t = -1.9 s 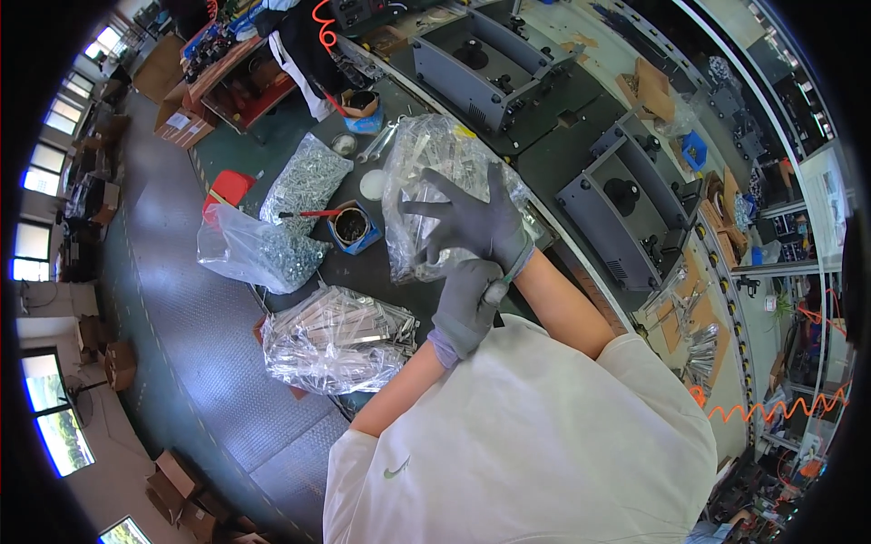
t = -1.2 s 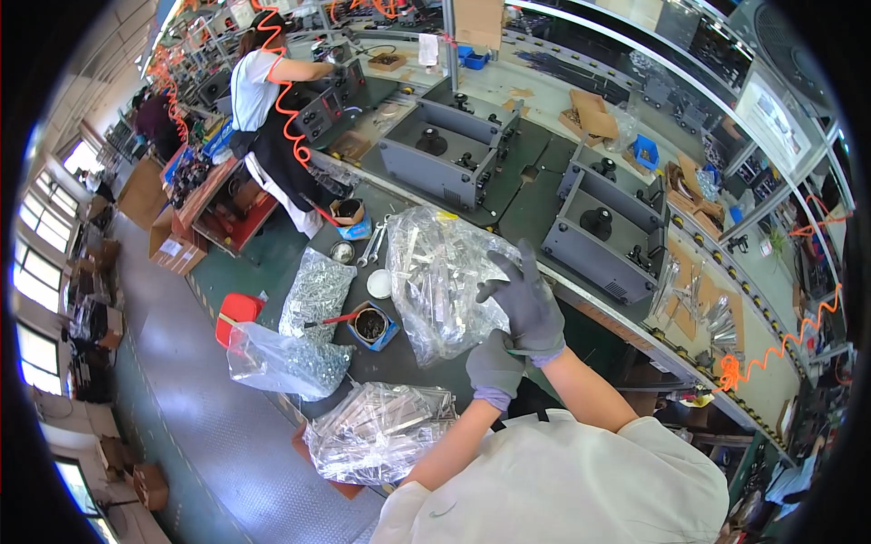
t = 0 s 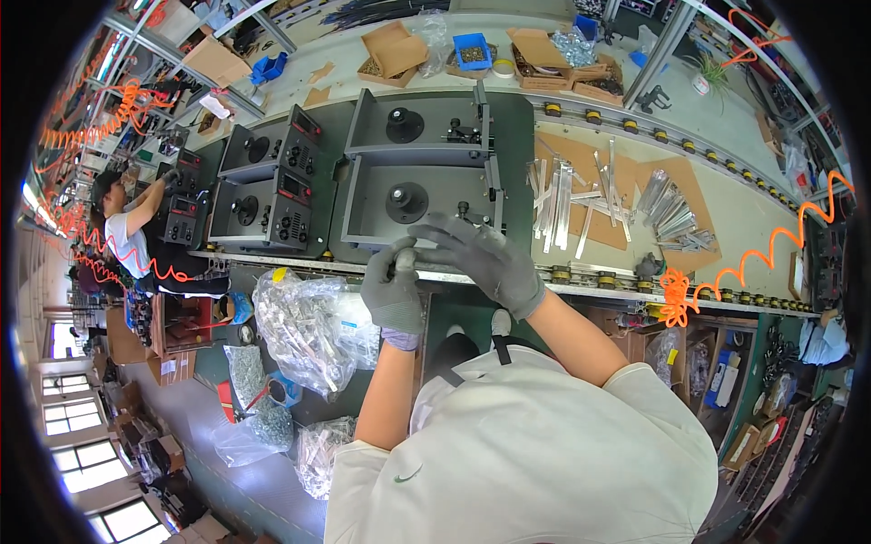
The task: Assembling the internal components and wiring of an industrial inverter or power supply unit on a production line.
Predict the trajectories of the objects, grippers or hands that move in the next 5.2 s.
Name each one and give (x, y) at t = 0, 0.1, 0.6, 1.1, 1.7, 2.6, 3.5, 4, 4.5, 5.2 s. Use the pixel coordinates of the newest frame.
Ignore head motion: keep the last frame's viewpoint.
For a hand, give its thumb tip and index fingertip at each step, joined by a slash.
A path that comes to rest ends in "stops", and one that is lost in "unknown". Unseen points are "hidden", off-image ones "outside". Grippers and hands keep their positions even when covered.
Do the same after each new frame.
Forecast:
gray inverter chassis: (419, 204) (419, 204) (419, 204) (419, 204) (419, 204) (463, 211) (509, 213) (502, 209) (496, 214) (488, 216)
gray inverter chassis: (419, 126) (419, 126) (419, 126) (419, 126) (419, 126) (419, 126) (482, 127) (520, 71) (566, 81) (488, 101)
dark green conveyor pallet: (429, 170) (429, 170) (429, 170) (429, 170) (429, 170) (462, 189) (497, 180) stops
left hand: (408, 251)/(407, 240) (412, 242)/(409, 231) (458, 203)/(426, 171) (452, 182)/(477, 177) (455, 206)/(452, 193) (409, 220)/(390, 210) (554, 127)/(548, 125) (506, 30)/(516, 35) (527, 46)/(544, 53) (405, 90)/(416, 92)
right hand: (489, 233)/(431, 210) (491, 217)/(429, 210) (503, 159)/(446, 146) (483, 126)/(438, 117) (483, 135)/(471, 161) (551, 218)/(560, 185) (570, 219)/(579, 206) (566, 214)/(583, 203) (572, 215)/(582, 205) (572, 220)/(581, 209)

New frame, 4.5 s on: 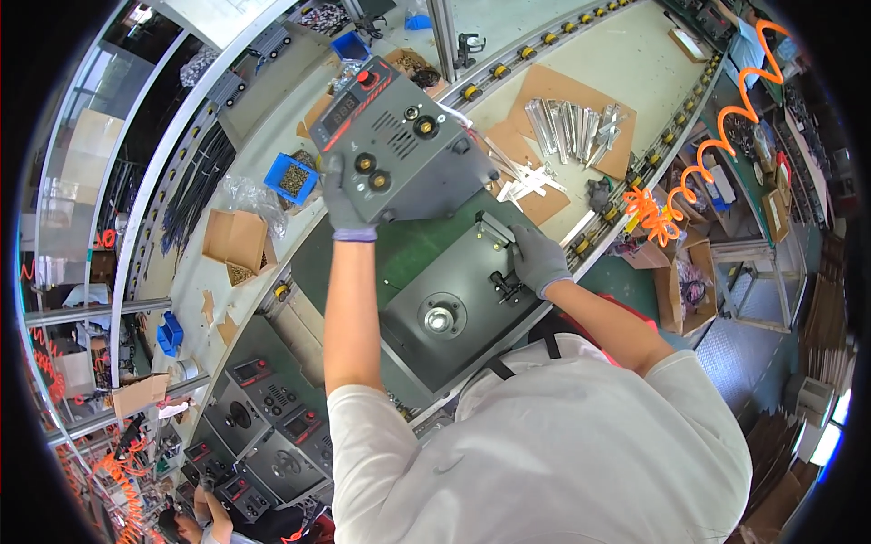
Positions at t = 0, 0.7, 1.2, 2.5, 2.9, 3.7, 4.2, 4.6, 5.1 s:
gray inverter chassis: (459, 306) (450, 311) (469, 300) (462, 308) (465, 289) (458, 308) (475, 284) stops
gray inverter chassis: (399, 147) (351, 216) (380, 208) stops
dark green conveyor pallet: (415, 245) (415, 245) (415, 245) (415, 245) (415, 245) (429, 235) stops
left hand: (332, 155)/(352, 138) (281, 266)/(290, 259) (299, 287)/(306, 280) (410, 340)/(430, 316) (389, 357)/(397, 350) (422, 373)/(408, 377) (413, 354)/(395, 340) (417, 365)/(390, 356) (415, 338)/(407, 332)
right hand: (516, 247)/(514, 227) (519, 249)/(516, 231) (530, 238)/(531, 220) (531, 313)/(511, 304) (409, 381)/(419, 372) (524, 244)/(530, 229) (530, 232)/(532, 213) (432, 339)/(433, 330) (431, 331)/(429, 329)

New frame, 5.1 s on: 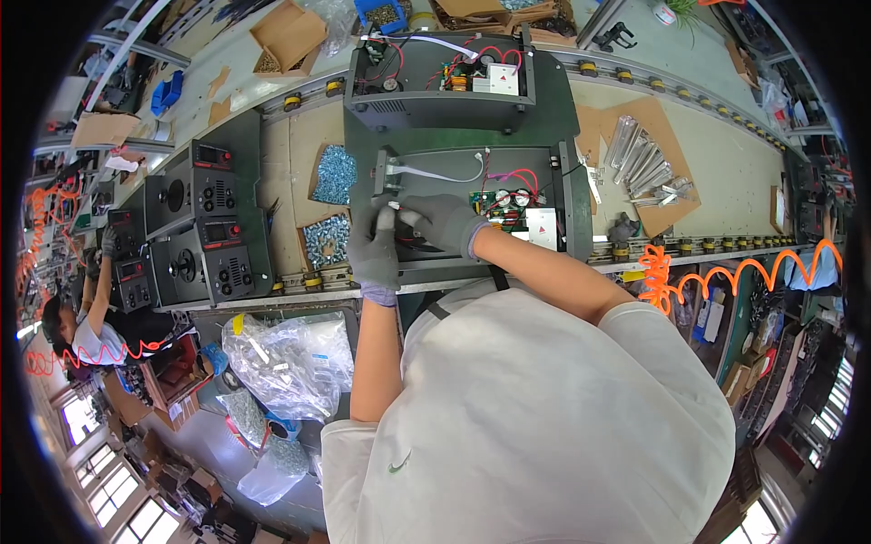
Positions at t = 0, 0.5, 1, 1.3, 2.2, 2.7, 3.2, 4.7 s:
black cable with white connector: hidden hidden hidden hidden hidden hidden (462, 230) (478, 203)
short red and black motor lead: (397, 208) (410, 215) (417, 220) (419, 223) (425, 219) (424, 219) hidden (413, 211)
left hand: (385, 210)/(381, 201) (393, 209)/(380, 197) (396, 197)/(364, 162) (386, 202)/(371, 160) (398, 197)/(365, 168) (407, 196)/(370, 170) (443, 231)/(436, 208) (482, 220)/(468, 216)
right hand: (403, 216)/(402, 215) (422, 204)/(418, 197) (418, 189)/(416, 186) (416, 188)/(411, 185) (415, 189)/(414, 181) (410, 192)/(415, 186) (447, 146)/(453, 142) (517, 162)/(525, 171)

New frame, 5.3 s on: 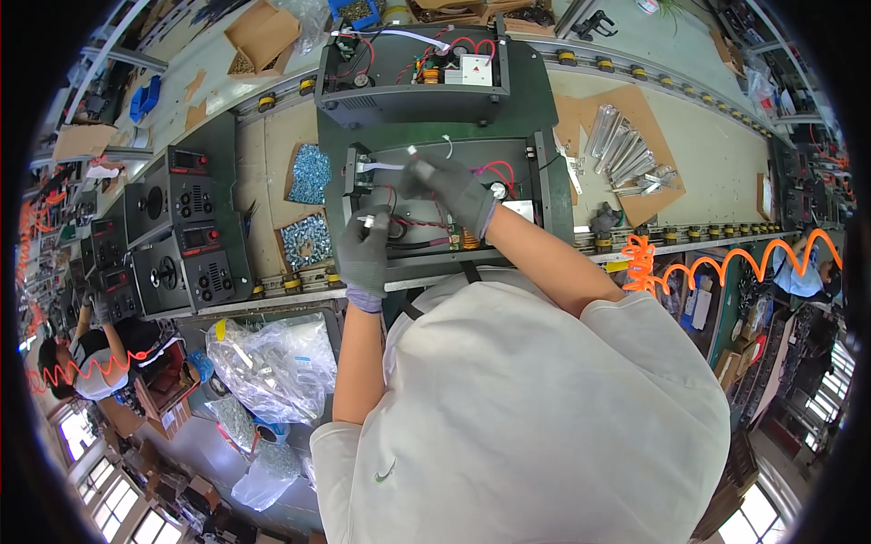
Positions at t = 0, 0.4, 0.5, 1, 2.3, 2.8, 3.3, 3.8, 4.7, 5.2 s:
black cable with white connector: (369, 222) (360, 226) (352, 227) (343, 219) (336, 211) (339, 212) (334, 214) (353, 208) (335, 193) (338, 218)
twisted red and black wire: (412, 170) (387, 203) (375, 207) (383, 197) (379, 186) (380, 188) (379, 187) (381, 206) (371, 189) (423, 208)
left hand: (385, 215)/(384, 212) (372, 217)/(368, 205) (364, 217)/(359, 203) (350, 217)/(341, 205) (341, 214)/(340, 205) (344, 214)/(341, 206) (344, 211)/(339, 198) (372, 203)/(356, 200) (351, 200)/(344, 192) (345, 211)/(340, 215)
right hand: (415, 169)/(402, 174) (381, 210)/(382, 205) (383, 207)/(385, 202) (384, 196)/(384, 188) (386, 185)/(380, 180) (380, 190)/(379, 185) (382, 189)/(381, 183) (380, 206)/(377, 202) (370, 189)/(370, 185) (467, 150)/(473, 146)

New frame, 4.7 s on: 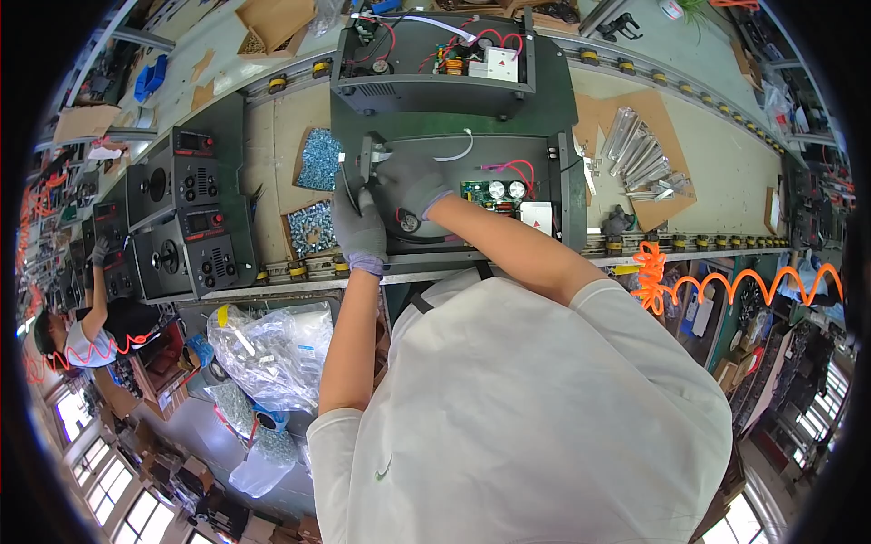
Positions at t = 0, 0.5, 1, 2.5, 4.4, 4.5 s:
white ribbon cable: (446, 158) (446, 158) (446, 158) (418, 139) (392, 114) (392, 114)
black cable with white connector: (347, 184) (350, 210) hidden hidden hidden hidden
twisted red and black wire: (385, 181) (438, 203) stops
left hand: (363, 191)/(357, 183) (358, 203)/(352, 206) (416, 191)/(404, 184) (389, 152)/(374, 143) (367, 171)/(363, 165) (366, 171)/(363, 166)
right hand: (383, 180)/(383, 176) (487, 147)/(492, 142) (533, 174)/(525, 167) (389, 161)/(391, 152) (389, 163)/(393, 163) (389, 163)/(393, 163)

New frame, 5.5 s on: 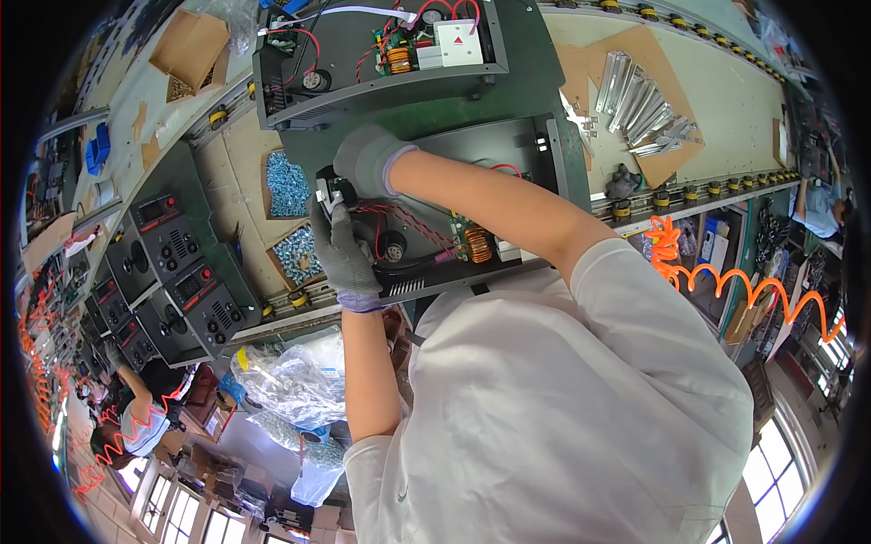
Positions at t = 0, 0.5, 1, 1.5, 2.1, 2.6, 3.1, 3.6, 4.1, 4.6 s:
white ribbon cable: (325, 193) (328, 197) (326, 198) (327, 197) (331, 205) (331, 202) (331, 206) (319, 223) (334, 203) (335, 202)
left hand: (337, 203)/(335, 194) (340, 203)/(326, 190) (338, 203)/(332, 193) (348, 204)/(327, 190) (335, 215)/(340, 205) (345, 218)/(333, 194) (343, 215)/(334, 198) (373, 215)/(316, 193) (346, 218)/(312, 201) (348, 219)/(318, 203)
right hand: (360, 184)/(362, 174) (362, 184)/(362, 171) (364, 181)/(361, 171) (354, 177)/(351, 171) (356, 177)/(351, 169) (351, 169)/(349, 169) (370, 166)/(368, 158) (347, 213)/(343, 214) (367, 175)/(358, 168) (369, 177)/(359, 171)

